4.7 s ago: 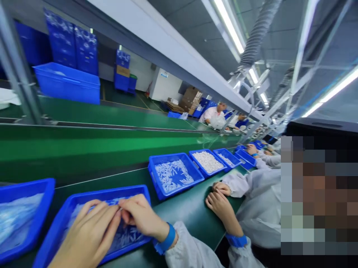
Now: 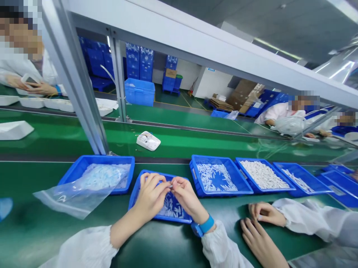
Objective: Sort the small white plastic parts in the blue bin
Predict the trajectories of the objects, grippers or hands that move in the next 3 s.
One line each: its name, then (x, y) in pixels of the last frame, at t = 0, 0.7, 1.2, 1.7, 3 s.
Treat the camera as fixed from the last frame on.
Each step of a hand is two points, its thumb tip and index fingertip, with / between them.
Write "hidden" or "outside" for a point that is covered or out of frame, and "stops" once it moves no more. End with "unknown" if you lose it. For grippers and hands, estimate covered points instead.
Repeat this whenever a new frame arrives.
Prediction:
left hand: (167, 188)/(171, 186) (166, 185)/(168, 187) (164, 189)/(169, 197) (163, 190)/(167, 198) unknown
right hand: (173, 183)/(172, 185) (171, 182)/(172, 186) (171, 183)/(175, 191) (169, 185)/(174, 194) (172, 179)/(171, 186)

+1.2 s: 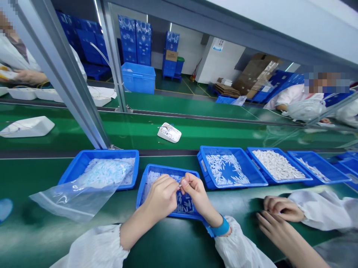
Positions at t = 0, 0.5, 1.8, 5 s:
right hand: (182, 179)/(186, 187) (179, 181)/(184, 189) (182, 174)/(181, 180) (189, 175)/(188, 185)

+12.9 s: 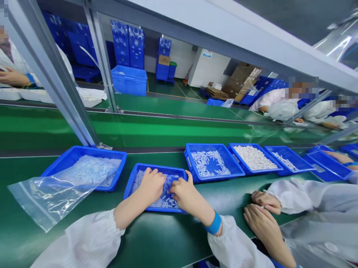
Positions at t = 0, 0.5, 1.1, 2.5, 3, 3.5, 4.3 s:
small white plastic part: hidden hidden hidden (161, 171) (166, 172) (167, 174) (168, 177)
left hand: (162, 181)/(163, 183) (159, 177)/(159, 182) (157, 176)/(159, 180) (157, 178)/(158, 179) (162, 172)/(165, 174) (164, 173)/(164, 178) (164, 177)/(165, 182)
right hand: (176, 194)/(173, 196) (163, 197)/(164, 199) (170, 190)/(165, 193) (167, 172)/(162, 171) (169, 172)/(167, 172) (171, 175)/(172, 181) (174, 182)/(175, 187)

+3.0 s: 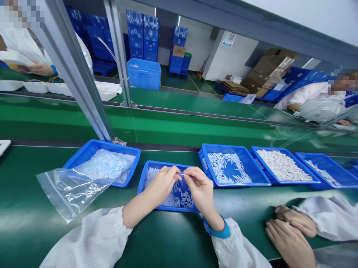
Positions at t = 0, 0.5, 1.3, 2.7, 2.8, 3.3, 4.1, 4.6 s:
left hand: (177, 174)/(180, 177) (179, 176)/(179, 181) (179, 180)/(180, 185) (179, 181)/(179, 187) (180, 181)/(179, 187) (179, 182)/(178, 190) (181, 179)/(186, 175) (177, 176)/(180, 180)
right hand: (185, 175)/(182, 175) (186, 178)/(188, 186) (190, 186)/(191, 193) (190, 186)/(189, 196) (190, 187)/(189, 197) (189, 188)/(191, 197) (188, 177)/(195, 188) (185, 178)/(189, 184)

